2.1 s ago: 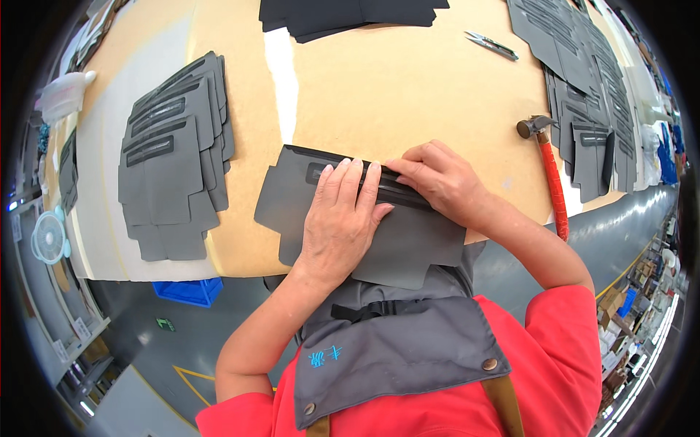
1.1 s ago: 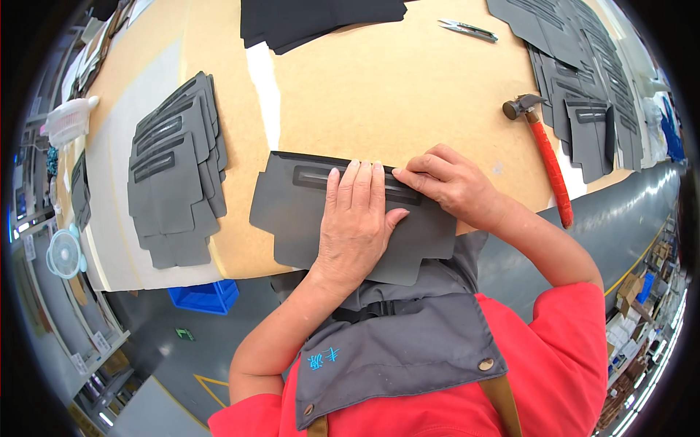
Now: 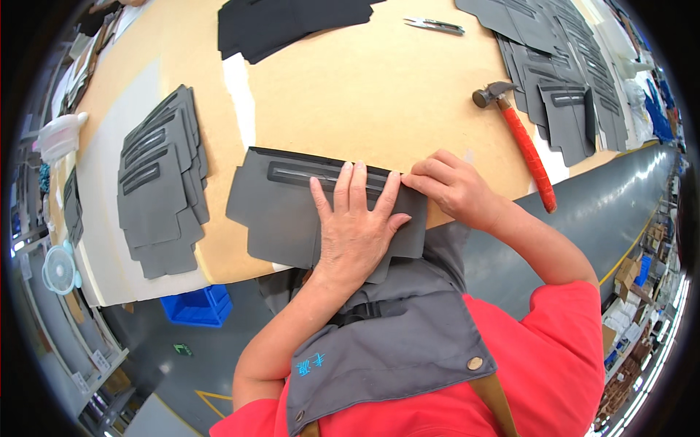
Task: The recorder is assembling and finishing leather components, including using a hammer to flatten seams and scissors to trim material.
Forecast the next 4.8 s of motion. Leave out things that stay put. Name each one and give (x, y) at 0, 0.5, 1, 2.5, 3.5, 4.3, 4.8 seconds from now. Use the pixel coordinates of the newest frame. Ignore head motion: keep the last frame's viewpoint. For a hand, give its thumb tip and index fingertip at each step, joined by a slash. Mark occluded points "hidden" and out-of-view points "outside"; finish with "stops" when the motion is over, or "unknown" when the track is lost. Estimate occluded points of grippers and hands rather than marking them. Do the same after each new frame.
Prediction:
grey leather panel with slot: (329, 214) (351, 204) (349, 203) (356, 172) (351, 167) (356, 173) (359, 174)
small thread snips: (435, 26) (435, 26) (435, 26) (346, 127) (344, 176) (363, 104) (349, 150)
left hand: (401, 218)/(394, 174) (292, 152)/(288, 138) (235, 216)/(231, 223) (308, 169)/(316, 172) (307, 177)/(315, 177) (305, 169)/(310, 173) (305, 140)/(309, 149)
right hand: (427, 190)/(410, 179) (421, 134)/(409, 130) (418, 129)/(406, 125) (343, 134)/(341, 144) (361, 187)/(348, 160) (333, 118)/(346, 117) (328, 167)/(353, 155)

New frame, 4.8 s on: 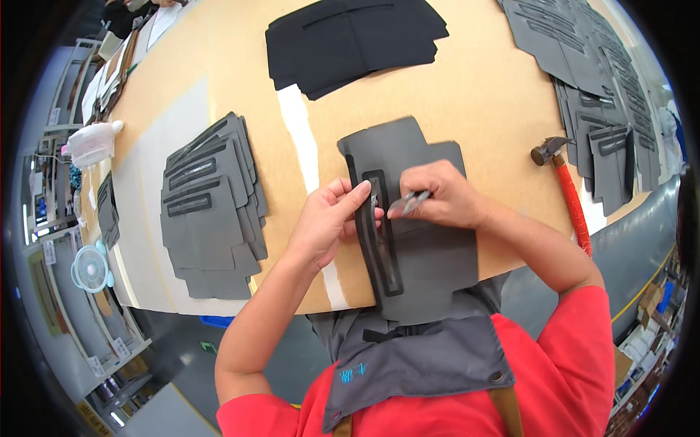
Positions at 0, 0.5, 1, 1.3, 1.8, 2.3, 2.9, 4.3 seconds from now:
grey leather panel with slot: (418, 222) (412, 222) (411, 212) (412, 212) (411, 213) (409, 213) (384, 201) (404, 208)
small thread snips: (412, 202) (412, 168) (392, 233) (390, 232) (390, 231) (386, 232) (383, 212) (397, 264)
left hand: (366, 184)/(369, 191) (358, 216)/(365, 215) (367, 230)/(372, 222) (370, 233)/(375, 221) (370, 234)/(375, 221) (366, 234)/(371, 222) (333, 238)/(347, 237) (357, 247)/(378, 263)
right hand: (390, 216)/(414, 203) (403, 183)/(391, 175) (408, 235)/(390, 239) (405, 233)/(385, 236) (404, 234)/(385, 234) (400, 233)/(385, 235) (390, 214)/(380, 207) (413, 262)/(411, 275)

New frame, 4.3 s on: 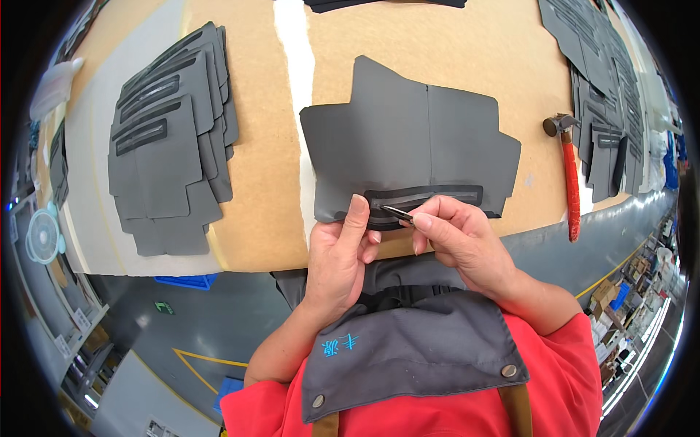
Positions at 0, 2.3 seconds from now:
small thread snips: (402, 215) (448, 227)
left hand: (353, 192)/(374, 212) (418, 42)/(390, 28)

